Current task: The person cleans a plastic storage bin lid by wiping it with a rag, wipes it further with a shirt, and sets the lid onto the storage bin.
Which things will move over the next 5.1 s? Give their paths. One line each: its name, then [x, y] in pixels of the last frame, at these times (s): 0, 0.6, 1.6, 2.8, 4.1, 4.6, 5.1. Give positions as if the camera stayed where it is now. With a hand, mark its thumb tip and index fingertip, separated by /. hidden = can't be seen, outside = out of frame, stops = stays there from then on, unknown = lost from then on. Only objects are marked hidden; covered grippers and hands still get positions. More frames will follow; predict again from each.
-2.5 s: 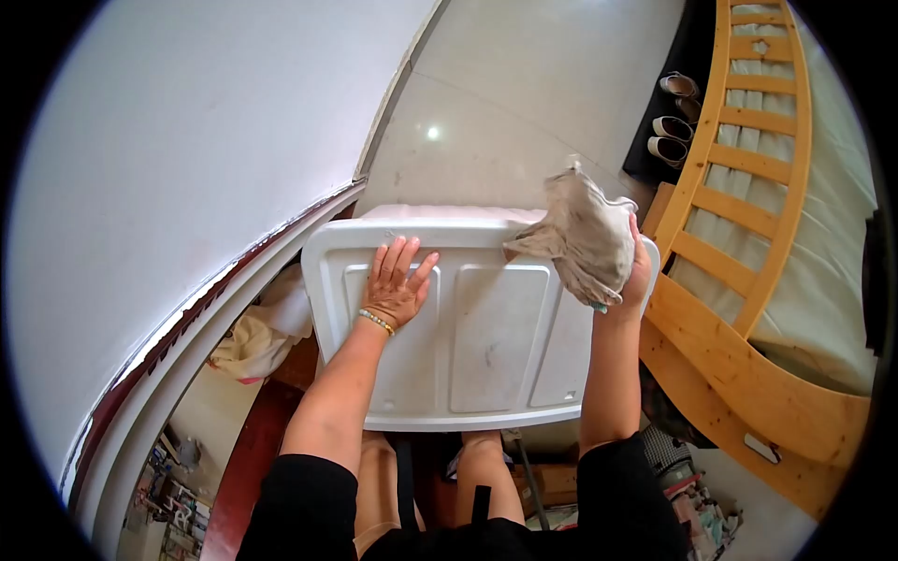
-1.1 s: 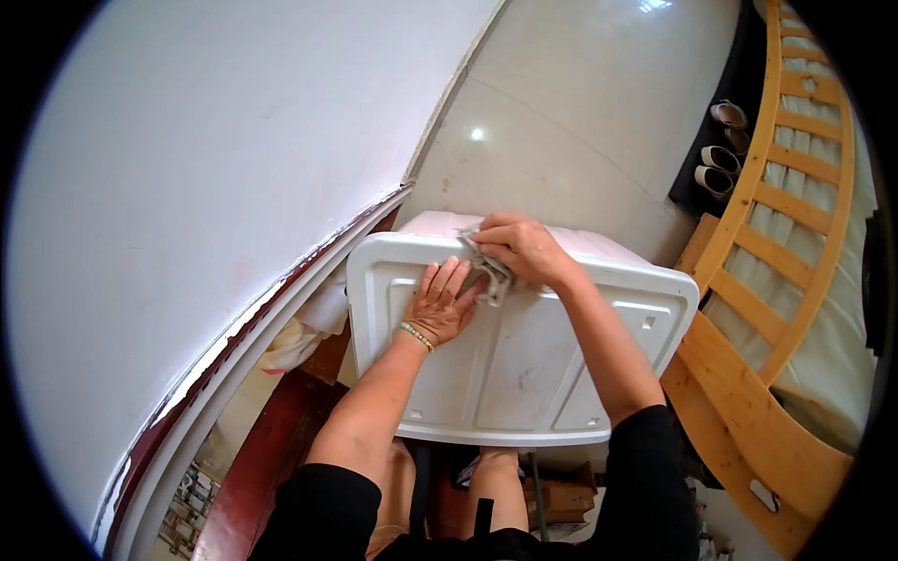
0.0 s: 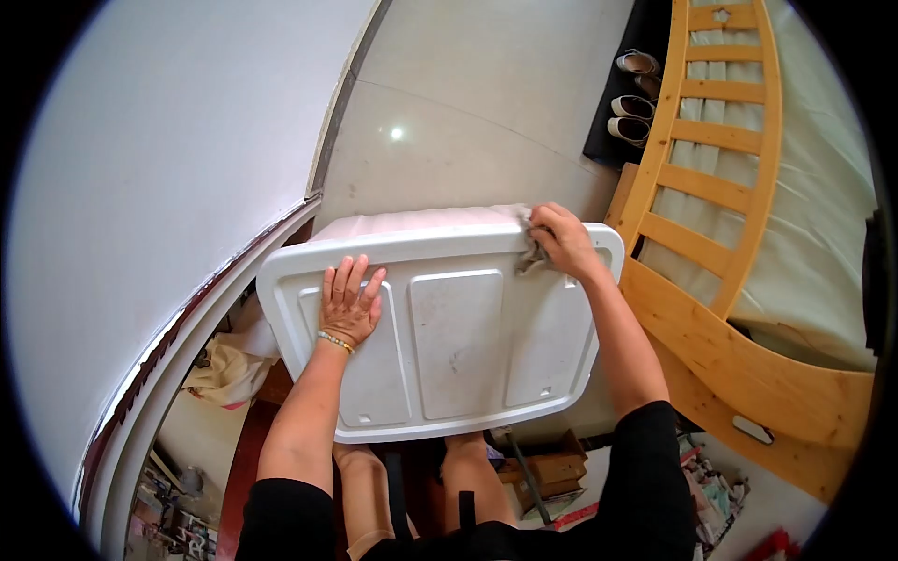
small grey rag: [533, 245] [498, 244] [592, 237] [604, 272] [618, 264] [610, 289] [607, 305]
right hand: [534, 229]/[534, 225] [477, 226]/[479, 228] [559, 221]/[555, 219] [622, 257]/[617, 259] [625, 256]/[629, 247] [618, 273]/[623, 261] [615, 289]/[615, 286]

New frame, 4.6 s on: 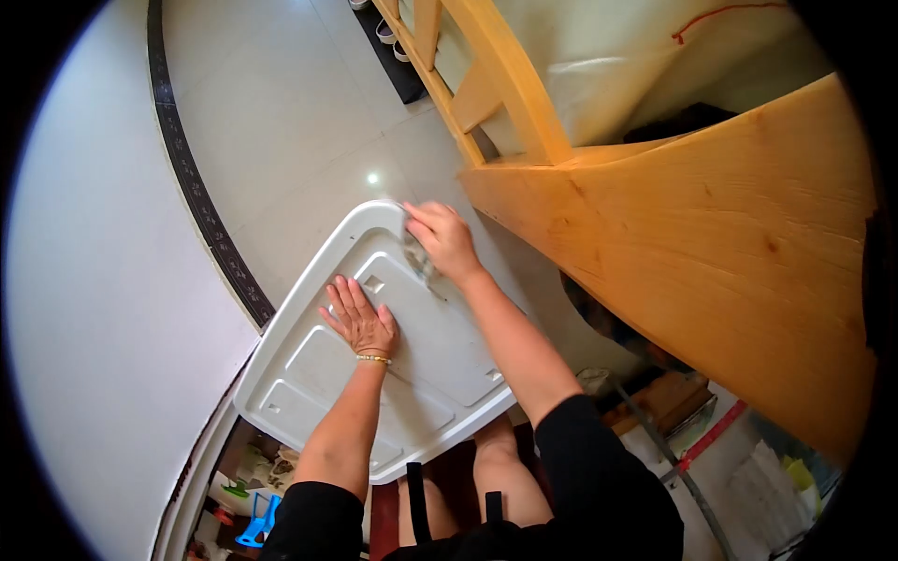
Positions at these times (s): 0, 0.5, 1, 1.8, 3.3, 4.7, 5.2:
small grey rag: [420, 252] [451, 262] [450, 253] [511, 304] [535, 323] [450, 234] [430, 224]
right hand: [413, 229]/[410, 210] [441, 239]/[444, 233] [437, 239]/[441, 230] [507, 299]/[504, 286] [540, 331]/[535, 321] [461, 241]/[463, 235] [429, 228]/[427, 220]

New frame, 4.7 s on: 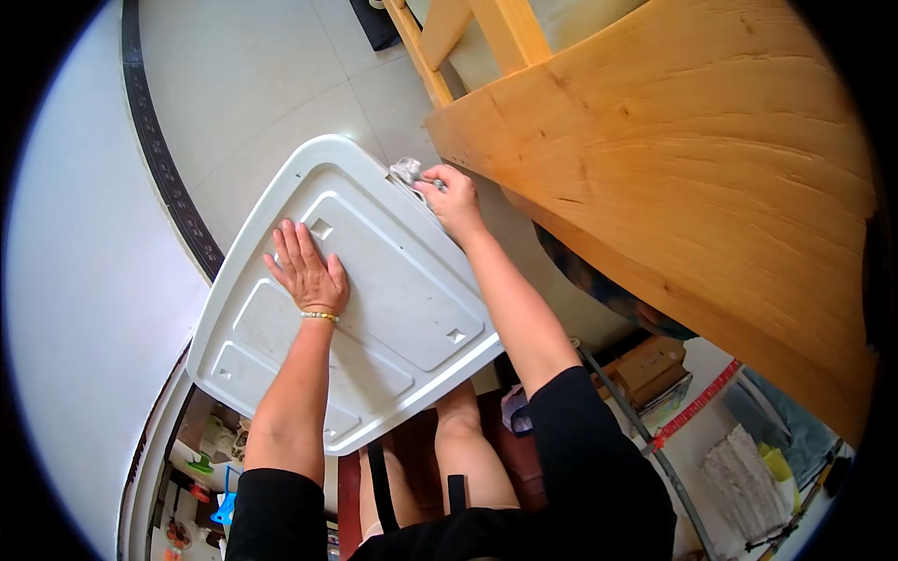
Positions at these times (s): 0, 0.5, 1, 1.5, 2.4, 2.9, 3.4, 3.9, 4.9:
small grey rag: [410, 175] [386, 162] [440, 203] [519, 290] [444, 298] [319, 190] [463, 294] [310, 207] [233, 401]
right hand: [421, 183]/[424, 178] [385, 166]/[384, 159] [446, 217]/[444, 212] [519, 295]/[519, 291] [432, 285]/[430, 277] [318, 218]/[309, 195] [456, 309]/[447, 293] [317, 235]/[297, 228] [223, 416]/[213, 410]

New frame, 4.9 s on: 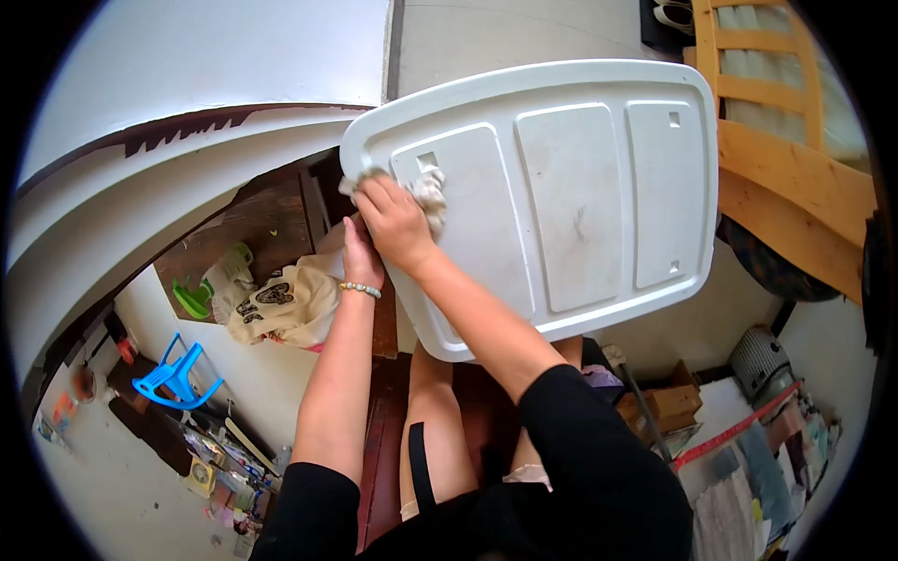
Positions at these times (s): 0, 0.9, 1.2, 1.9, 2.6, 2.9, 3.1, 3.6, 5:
small grey rag: [414, 199] [553, 295] [540, 167] [622, 103] [681, 144] [691, 277] [625, 300] [707, 276] [558, 285]
left hand: [346, 216]/[371, 206] [358, 201]/[374, 227] [356, 201]/[370, 228] [355, 201]/[366, 229] [351, 201]/[356, 229] [353, 200]/[361, 228] [352, 200]/[360, 230] [349, 202]/[358, 228] [354, 201]/[365, 217]
right hand: [365, 215]/[358, 196] [539, 299]/[536, 280] [527, 168]/[521, 152] [625, 126]/[629, 109] [674, 150]/[683, 136] [680, 282]/[692, 273] [605, 303]/[625, 294] [704, 274]/[708, 277] [578, 298]/[579, 280]

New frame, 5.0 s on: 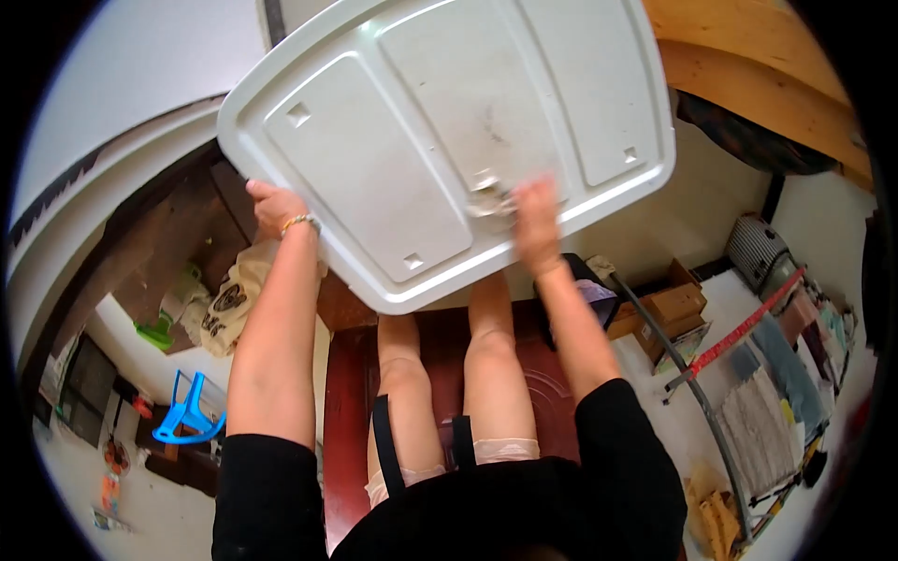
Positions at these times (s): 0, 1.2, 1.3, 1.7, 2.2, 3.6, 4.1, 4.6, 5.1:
small grey rag: [494, 201] [351, 216] [390, 264] [560, 204] [477, 200] [460, 246] [344, 301] [217, 266] [203, 237]
cream printed shirt: [244, 297] [244, 297] [244, 297] [244, 297] [244, 297] [244, 297] [244, 297] [244, 297] [263, 298]
left hand: [249, 182]/[273, 193] [269, 191]/[289, 181] [283, 209]/[301, 198] [327, 259]/[344, 245] [276, 226]/[296, 218] [348, 253]/[310, 209] [335, 301]/[326, 283] [206, 265]/[203, 258] [262, 291]/[259, 292]
right hand: [523, 209]/[517, 188] [342, 261]/[314, 244] [392, 304]/[363, 293] [552, 242]/[539, 231] [457, 207]/[454, 196] [465, 250]/[474, 211] [342, 320]/[340, 276] [349, 309]/[345, 292] [355, 322]/[350, 317]

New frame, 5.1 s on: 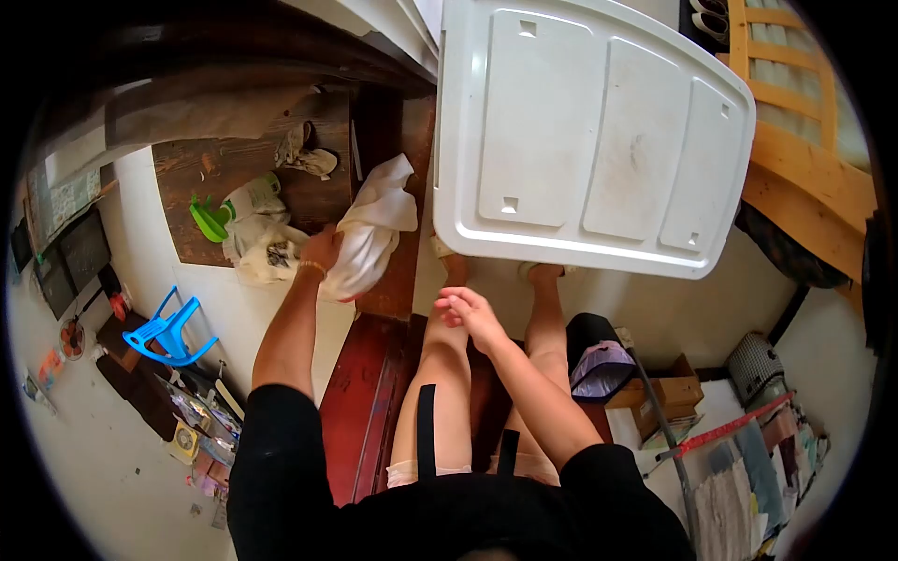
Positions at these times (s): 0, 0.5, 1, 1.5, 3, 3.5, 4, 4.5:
cream printed shirt: [344, 241] [409, 341] [668, 365] [617, 160] [610, 116] [621, 105] [626, 109] [650, 104]
left hand: [345, 234]/[337, 235] [408, 475]/[402, 431] [431, 338]/[440, 323] [546, 221]/[550, 168] [568, 165]/[565, 119] [561, 166]/[570, 115] [569, 160]/[564, 116] [582, 160]/[584, 112]
right hand: [449, 296]/[440, 292] [477, 302]/[467, 289] [757, 396]/[758, 386] [654, 208]/[684, 186] [657, 138]/[666, 120] [671, 92]/[686, 77] [670, 71]/[680, 67] [691, 101]/[717, 85]

